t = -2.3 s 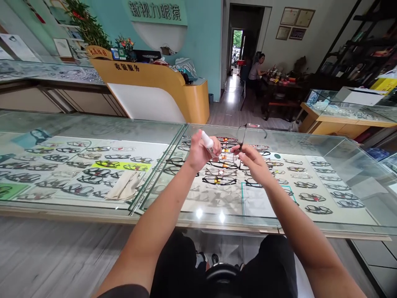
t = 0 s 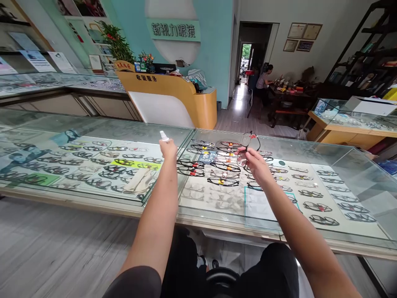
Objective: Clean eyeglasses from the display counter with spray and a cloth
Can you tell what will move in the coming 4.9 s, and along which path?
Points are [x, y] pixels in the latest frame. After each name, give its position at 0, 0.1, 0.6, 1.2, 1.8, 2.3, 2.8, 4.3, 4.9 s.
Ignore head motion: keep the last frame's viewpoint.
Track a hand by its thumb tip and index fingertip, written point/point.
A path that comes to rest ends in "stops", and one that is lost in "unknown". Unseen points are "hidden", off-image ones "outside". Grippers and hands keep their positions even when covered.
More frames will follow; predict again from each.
dark-framed eyeglasses with red tag: [249, 147] [248, 148] [248, 149] [248, 149] [248, 150] [249, 150] [251, 147] [241, 152] [243, 153]
beige cleaning cloth: [142, 181] [142, 181] [142, 181] [142, 181] [140, 187] [141, 186] [145, 168] [236, 147] [238, 149]
left hand: [176, 139]/[177, 136] [172, 143]/[171, 140] [172, 146]/[162, 142] [150, 181]/[142, 179] [145, 183]/[138, 183] [147, 179]/[136, 180] [140, 156]/[136, 159] [238, 144]/[231, 149] [242, 149]/[238, 148]
right hand: [245, 153]/[239, 151] [245, 153]/[238, 152] [245, 154]/[239, 152] [245, 155]/[239, 152] [245, 155]/[239, 153] [245, 155]/[239, 153] [247, 153]/[240, 150] [239, 156]/[234, 164] [242, 156]/[235, 163]

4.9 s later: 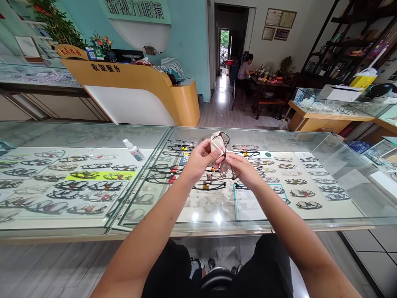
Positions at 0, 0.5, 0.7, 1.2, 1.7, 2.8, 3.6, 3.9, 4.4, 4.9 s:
dark-framed eyeglasses with red tag: [225, 154] [222, 154] [221, 157] [223, 155] [223, 156] [220, 158] [234, 150] [240, 151] [228, 165] [219, 160]
beige cleaning cloth: [219, 149] [223, 149] [223, 152] [222, 148] [222, 151] [217, 153] [215, 147] [215, 166] [221, 184] [224, 172]
left hand: [224, 150]/[220, 148] [224, 153]/[221, 150] [219, 145]/[218, 152] [223, 152]/[221, 145] [216, 145]/[219, 147] [213, 141]/[215, 153] [208, 137]/[215, 144] [214, 147]/[218, 157] [221, 166]/[212, 176] [225, 171]/[222, 167]
right hand: [224, 158]/[218, 166] [222, 160]/[215, 167] [219, 162]/[212, 171] [224, 158]/[217, 166] [224, 157]/[218, 165] [221, 160]/[215, 171] [238, 148]/[227, 158] [239, 165]/[237, 168] [238, 171]/[234, 174] [234, 156]/[217, 156]

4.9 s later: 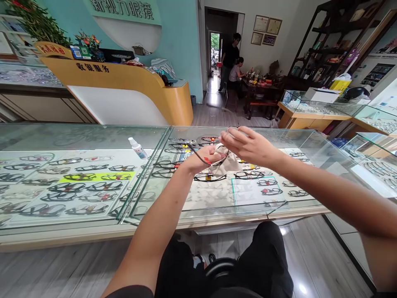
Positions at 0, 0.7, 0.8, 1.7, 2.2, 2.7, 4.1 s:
dark-framed eyeglasses with red tag: [222, 151] [223, 140] [225, 140] [224, 143] [225, 143] [224, 142] [234, 137]
beige cleaning cloth: [226, 161] [223, 153] [225, 153] [226, 160] [228, 157] [225, 158] [220, 155]
left hand: [228, 160]/[224, 158] [227, 151]/[225, 144] [229, 153]/[227, 146] [232, 153]/[227, 152] [231, 153]/[228, 145] [230, 147]/[226, 151] [222, 141]/[221, 149]
right hand: [235, 147]/[220, 147] [226, 138]/[225, 141] [227, 140]/[225, 143] [226, 143]/[223, 147] [228, 141]/[225, 145] [227, 142]/[225, 147] [237, 134]/[234, 140]

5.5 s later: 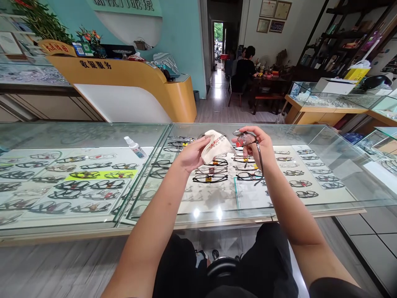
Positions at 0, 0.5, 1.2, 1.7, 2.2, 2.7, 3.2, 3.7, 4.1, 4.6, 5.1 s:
dark-framed eyeglasses with red tag: [246, 142] [233, 141] [230, 140] [230, 141] [230, 138] [228, 140] [230, 138] stops
beige cleaning cloth: [216, 147] [219, 149] [221, 155] [224, 155] [225, 152] [224, 154] [227, 153] [229, 156] [225, 156] [225, 155] [231, 157]
left hand: [212, 138]/[217, 138] [217, 142]/[221, 141] [225, 144]/[226, 152] [232, 147]/[232, 147] [231, 146]/[228, 146] [224, 140]/[228, 143] [235, 151]/[230, 144] [228, 143]/[230, 149] [234, 146]/[229, 146] [230, 144]/[229, 147] [237, 153]/[234, 149]
right hand: [241, 136]/[241, 132] [237, 140]/[230, 139] [231, 145]/[223, 145] [230, 145]/[237, 147] [232, 139]/[239, 142] [227, 143]/[226, 147] [232, 139]/[227, 141] [232, 139]/[231, 144] [230, 141]/[227, 146] [231, 140]/[230, 146] [232, 140]/[233, 147]

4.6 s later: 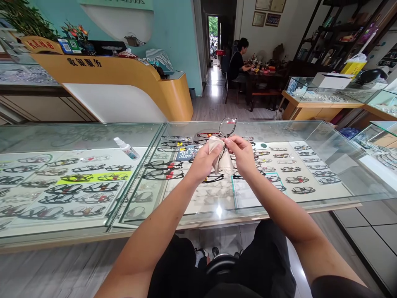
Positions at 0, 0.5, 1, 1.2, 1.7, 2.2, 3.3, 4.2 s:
dark-framed eyeglasses with red tag: [225, 138] [226, 137] [224, 139] [225, 138] [223, 138] [227, 137] [227, 137] [240, 131]
beige cleaning cloth: [220, 155] [225, 156] [219, 157] [222, 156] [222, 156] [227, 155] [225, 155] [212, 149]
left hand: [223, 143]/[224, 146] [231, 153]/[228, 148] [225, 144]/[225, 149] [223, 144]/[224, 155] [228, 147]/[225, 146] [234, 155]/[230, 149] [229, 150]/[228, 149] [206, 132]/[210, 141]
right hand: [224, 139]/[224, 146] [226, 139]/[227, 146] [223, 141]/[228, 151] [225, 139]/[230, 148] [225, 139]/[229, 148] [229, 136]/[229, 141] [228, 136]/[229, 141] [230, 139]/[231, 139]

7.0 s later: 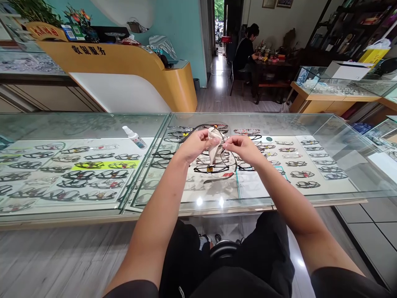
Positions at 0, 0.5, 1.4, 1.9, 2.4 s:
dark-framed eyeglasses with red tag: [221, 147] [222, 148] [222, 146] [234, 128] [239, 125]
beige cleaning cloth: [215, 145] [215, 147] [218, 142] [187, 138] hidden
left hand: [223, 142]/[218, 139] [226, 146]/[219, 142] [220, 127]/[215, 138] [187, 125]/[182, 125] unknown
right hand: [221, 145]/[226, 150] [221, 146]/[228, 152] [221, 145]/[228, 150] [238, 130]/[237, 135] [245, 125]/[242, 129]

